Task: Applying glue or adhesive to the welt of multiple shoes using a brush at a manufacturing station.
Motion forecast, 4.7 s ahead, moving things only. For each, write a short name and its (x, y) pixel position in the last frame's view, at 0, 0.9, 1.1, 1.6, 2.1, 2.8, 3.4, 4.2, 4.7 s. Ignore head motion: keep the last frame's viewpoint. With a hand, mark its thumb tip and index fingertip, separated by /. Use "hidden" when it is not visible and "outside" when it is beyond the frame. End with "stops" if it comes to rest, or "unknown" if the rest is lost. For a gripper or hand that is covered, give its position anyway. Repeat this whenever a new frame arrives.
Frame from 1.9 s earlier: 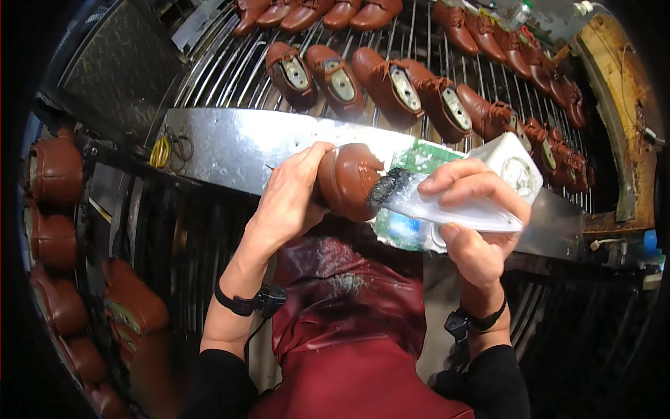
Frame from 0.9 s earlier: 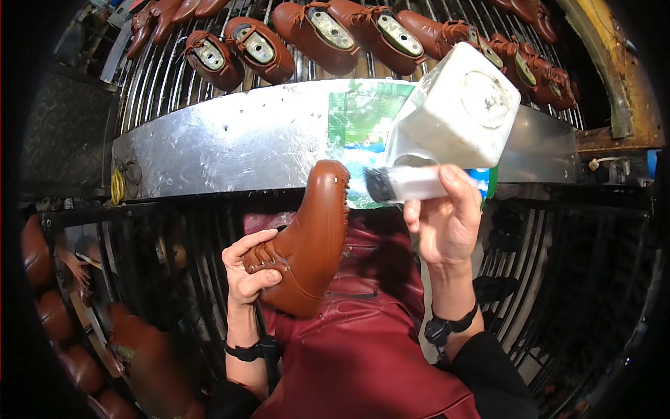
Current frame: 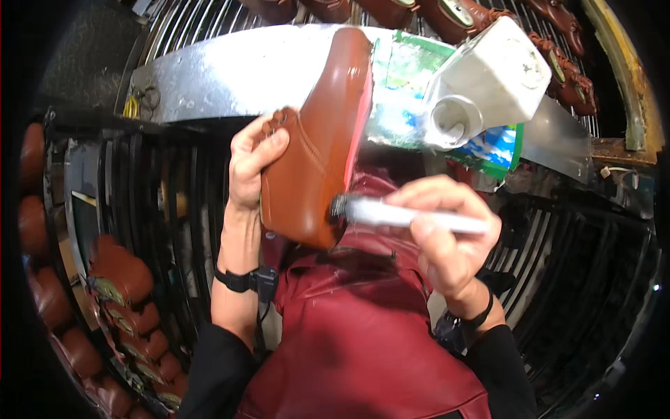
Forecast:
glue brush with translucent white handle: (403, 216) (381, 83) (366, 154) (381, 69) (408, 160) (403, 108) (430, 86) (460, 137) (461, 130)
brown leather shoe: (317, 141) (302, 129) (265, 115) (289, 111) (282, 125) (233, 46) outside outside outside
brown leather shoe: hidden hidden hidden hidden hidden hidden hidden (211, 300) (226, 132)
left hand: (281, 132)/(297, 114) (267, 118)/(296, 99) (235, 113)/(247, 104) (252, 87)/(283, 72) (253, 113)/(266, 87) (208, 48)/(206, 42) outside/(188, 7) (182, 237)/(181, 229) (254, 180)/(239, 138)
right hand: (411, 224)/(409, 207) (401, 66)/(394, 75) (391, 136)/(381, 142) (418, 35)/(400, 54) (421, 213)/(404, 142) (430, 94)/(411, 104) (466, 67)/(438, 75) (473, 133)/(466, 126) (466, 118)/(459, 122)

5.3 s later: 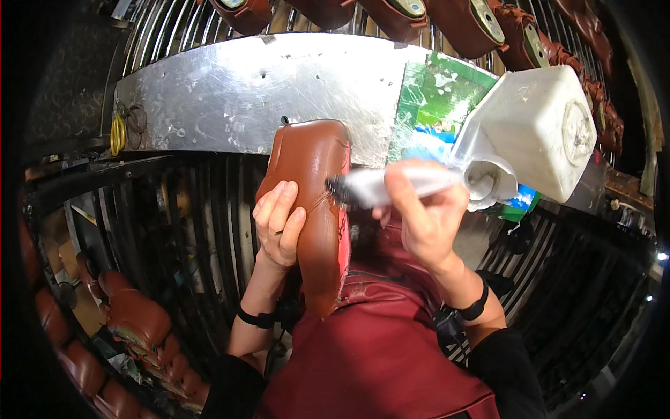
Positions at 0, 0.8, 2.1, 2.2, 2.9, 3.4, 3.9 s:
glue brush with translucent white handle: (389, 185) (399, 340) (510, 206) (493, 200) (451, 270) (416, 323) (450, 380)
brown leather shoe: (312, 209) (324, 227) (318, 128) (331, 171) (349, 234) (329, 213) (324, 199)
left hand: (305, 211)/(299, 206) (315, 205)/(305, 180) (280, 178)/(267, 120) (296, 210)/(285, 158) (301, 249)/(316, 202) (283, 201)/(301, 177) (270, 183)/(298, 156)
right hand: (394, 175)/(385, 173) (398, 335)/(396, 321) (509, 202)/(508, 196) (492, 193)/(492, 191) (468, 267)/(455, 258) (424, 320)/(424, 311) (439, 381)/(450, 345)

